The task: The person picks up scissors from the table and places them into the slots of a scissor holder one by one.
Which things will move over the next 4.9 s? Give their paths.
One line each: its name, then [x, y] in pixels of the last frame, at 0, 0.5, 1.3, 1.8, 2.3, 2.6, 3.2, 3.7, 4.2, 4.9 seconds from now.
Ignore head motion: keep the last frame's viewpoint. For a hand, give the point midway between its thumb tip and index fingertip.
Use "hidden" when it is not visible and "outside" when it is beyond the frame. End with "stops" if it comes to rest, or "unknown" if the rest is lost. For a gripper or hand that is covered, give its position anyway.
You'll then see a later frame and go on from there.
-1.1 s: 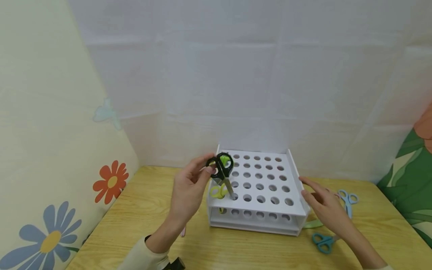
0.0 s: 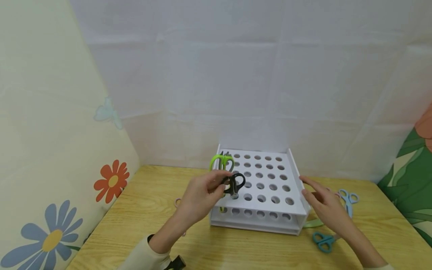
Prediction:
left hand: [222, 181] [221, 179] [226, 185] [221, 180] [206, 169] [193, 167] [178, 179] [177, 189] [177, 197] [173, 204]

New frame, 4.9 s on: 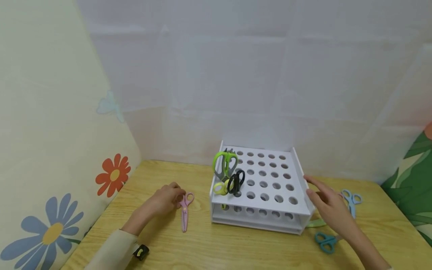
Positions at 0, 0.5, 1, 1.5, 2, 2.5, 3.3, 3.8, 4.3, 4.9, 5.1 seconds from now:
pink craft scissors: [185, 209] [184, 210] [185, 212] [191, 212] [193, 199] [194, 189] [186, 178] [196, 175] [214, 177] [244, 182] [246, 182]
left hand: [175, 200] [175, 200] [174, 201] [180, 200] [179, 188] [173, 178] [163, 163] [166, 161] [176, 162] [200, 164] [207, 165]

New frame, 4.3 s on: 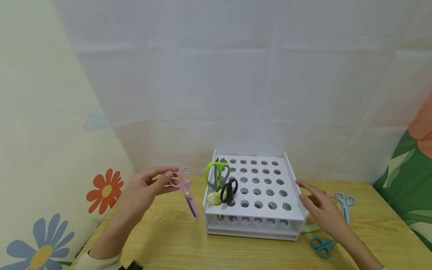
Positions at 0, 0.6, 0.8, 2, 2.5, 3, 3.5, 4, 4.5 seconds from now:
pink craft scissors: [187, 192] [212, 193] [217, 192] [239, 187] [245, 192] [245, 196] stops
left hand: [168, 173] [192, 174] [198, 175] [226, 175] [235, 186] [239, 195] [239, 196] stops

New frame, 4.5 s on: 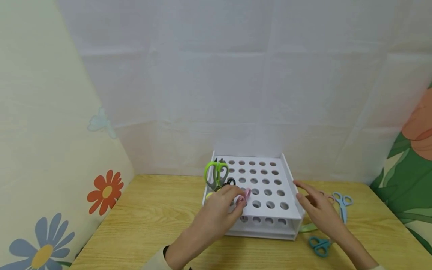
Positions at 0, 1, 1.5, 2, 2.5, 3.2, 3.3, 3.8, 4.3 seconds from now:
left hand: [238, 199] [197, 163] [202, 166] stops
right hand: [288, 186] [289, 187] [288, 186] [288, 187] [289, 187] [292, 190] [292, 192] [302, 191] [319, 191]

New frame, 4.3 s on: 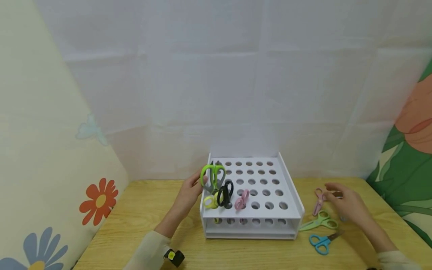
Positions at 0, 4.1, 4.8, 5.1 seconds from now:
light blue craft scissors: hidden hidden [324, 193] [305, 192]

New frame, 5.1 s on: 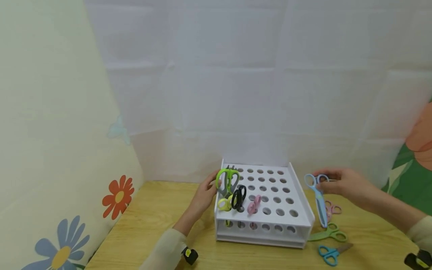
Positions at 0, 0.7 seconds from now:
light blue craft scissors: [319, 195] [281, 178]
right hand: [306, 181] [275, 168]

